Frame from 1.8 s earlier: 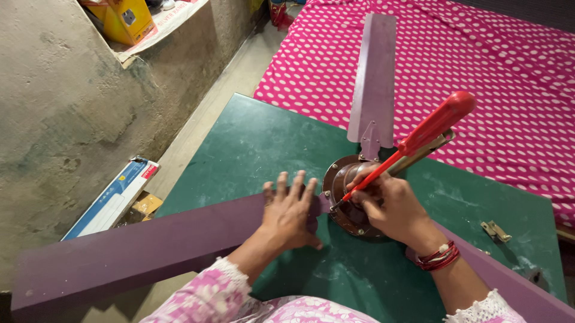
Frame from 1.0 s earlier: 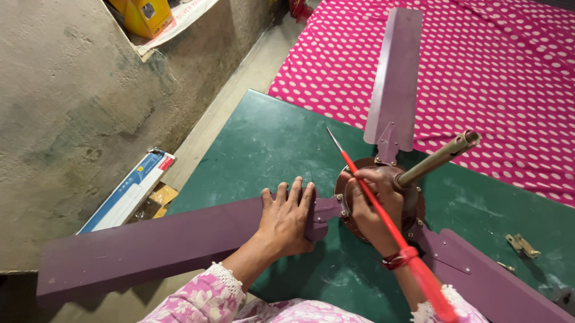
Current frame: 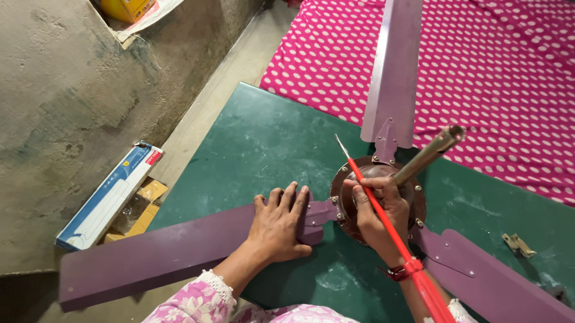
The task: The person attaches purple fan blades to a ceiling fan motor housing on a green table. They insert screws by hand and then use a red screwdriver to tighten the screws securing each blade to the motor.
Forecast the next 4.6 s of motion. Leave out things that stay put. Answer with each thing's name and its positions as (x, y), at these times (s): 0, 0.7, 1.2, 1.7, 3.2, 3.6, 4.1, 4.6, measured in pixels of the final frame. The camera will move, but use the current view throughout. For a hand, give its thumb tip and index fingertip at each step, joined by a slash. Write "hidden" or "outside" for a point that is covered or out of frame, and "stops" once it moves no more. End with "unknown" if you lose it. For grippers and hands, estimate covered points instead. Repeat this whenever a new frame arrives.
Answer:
red screwdriver: (395, 240) (426, 231) (475, 177) (474, 156) (447, 155) (440, 161) (443, 157) (430, 164)
left hand: (306, 252)/(303, 186) (317, 256)/(306, 183) (335, 208)/(335, 201) (330, 247)/(324, 189) (312, 242)/(324, 191) (311, 244)/(322, 191) (312, 241)/(322, 192) (313, 238)/(322, 192)
right hand: (357, 188)/(363, 183) (357, 191)/(360, 187) (376, 197)/(379, 198) (388, 191)/(389, 187) (380, 195)/(377, 185) (367, 207)/(361, 199) (366, 206)/(361, 197) (355, 204)/(357, 198)

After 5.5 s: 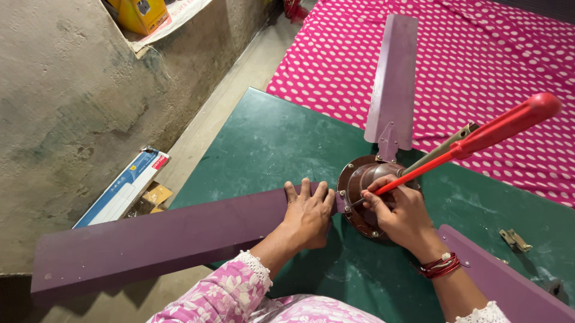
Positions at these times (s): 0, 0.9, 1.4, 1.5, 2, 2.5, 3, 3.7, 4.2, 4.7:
red screwdriver: (455, 153) (454, 155) (449, 156) (446, 154) (415, 162) (438, 159) (456, 157) (442, 154) (424, 150) (423, 147)
right hand: (366, 195)/(369, 192) (371, 198)/(373, 193) (370, 195)/(368, 186) (374, 192)/(370, 183) (360, 195)/(361, 191) (369, 198)/(369, 191) (374, 180)/(373, 176) (367, 184)/(366, 179) (359, 185)/(359, 180) (355, 188)/(360, 182)

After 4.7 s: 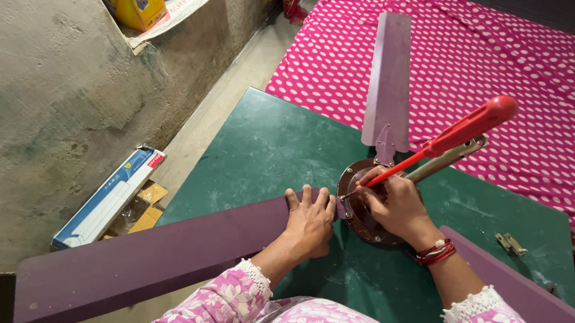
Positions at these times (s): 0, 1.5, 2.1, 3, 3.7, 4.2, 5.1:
red screwdriver: (428, 150) (452, 164) (504, 183) (483, 116) (469, 128) (474, 129) (470, 132)
ceiling fan with purple blades: (379, 201) (380, 205) (373, 210) (366, 228) (361, 224) stops
left hand: (322, 241)/(329, 195) (324, 244)/(328, 202) (325, 280)/(321, 215) (348, 194)/(329, 180) (358, 185)/(346, 180) stops
right hand: (359, 189)/(364, 183) (367, 194)/(369, 191) (396, 197)/(402, 197) (402, 164)/(404, 162) (394, 168)/(398, 160) stops

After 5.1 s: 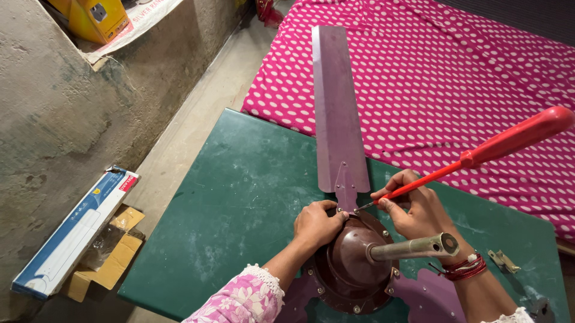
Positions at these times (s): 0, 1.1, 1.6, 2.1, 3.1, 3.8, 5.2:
red screwdriver: (464, 161) (464, 152) (433, 148) (284, 257) (420, 157) (466, 166) (474, 175)
left hand: (347, 213)/(335, 205) (346, 210)/(336, 203) (346, 209)/(334, 202) (346, 210)/(329, 186) (393, 188)/(394, 183) (384, 192)/(368, 175) (349, 208)/(334, 197)
right hand: (384, 200)/(389, 192) (383, 194)/(391, 196) (409, 175)/(408, 165) (345, 208)/(342, 209) (427, 177)/(423, 142) (501, 169)/(482, 163) (497, 181)/(486, 170)

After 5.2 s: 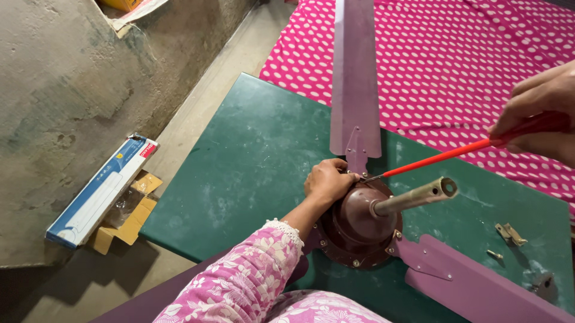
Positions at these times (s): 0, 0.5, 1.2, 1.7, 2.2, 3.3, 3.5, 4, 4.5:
red screwdriver: (485, 144) (489, 140) (488, 139) (488, 140) (488, 140) (472, 127) (459, 131) (471, 129) (466, 131)
right hand: (508, 148)/(498, 137) (522, 146)/(509, 131) (519, 145)/(505, 129) (515, 145)/(505, 130) (512, 146)/(504, 131) (473, 128)/(521, 124) (472, 135)/(526, 120) (482, 141)/(511, 123) (490, 138)/(466, 124)

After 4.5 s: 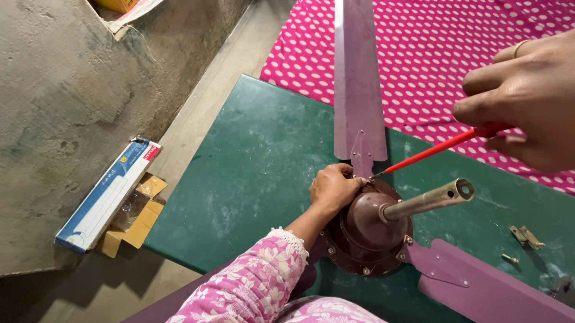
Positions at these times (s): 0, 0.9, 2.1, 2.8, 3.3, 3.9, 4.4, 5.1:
red screwdriver: (473, 134) (477, 135) (484, 136) (476, 138) (495, 137) (503, 158) (499, 150) (494, 146)
right hand: (497, 142)/(472, 127) (492, 134)/(514, 116) (510, 139)/(512, 126) (485, 128)/(500, 126) (515, 143)/(522, 130) (541, 150)/(543, 138) (532, 150)/(526, 135) (510, 155)/(503, 140)

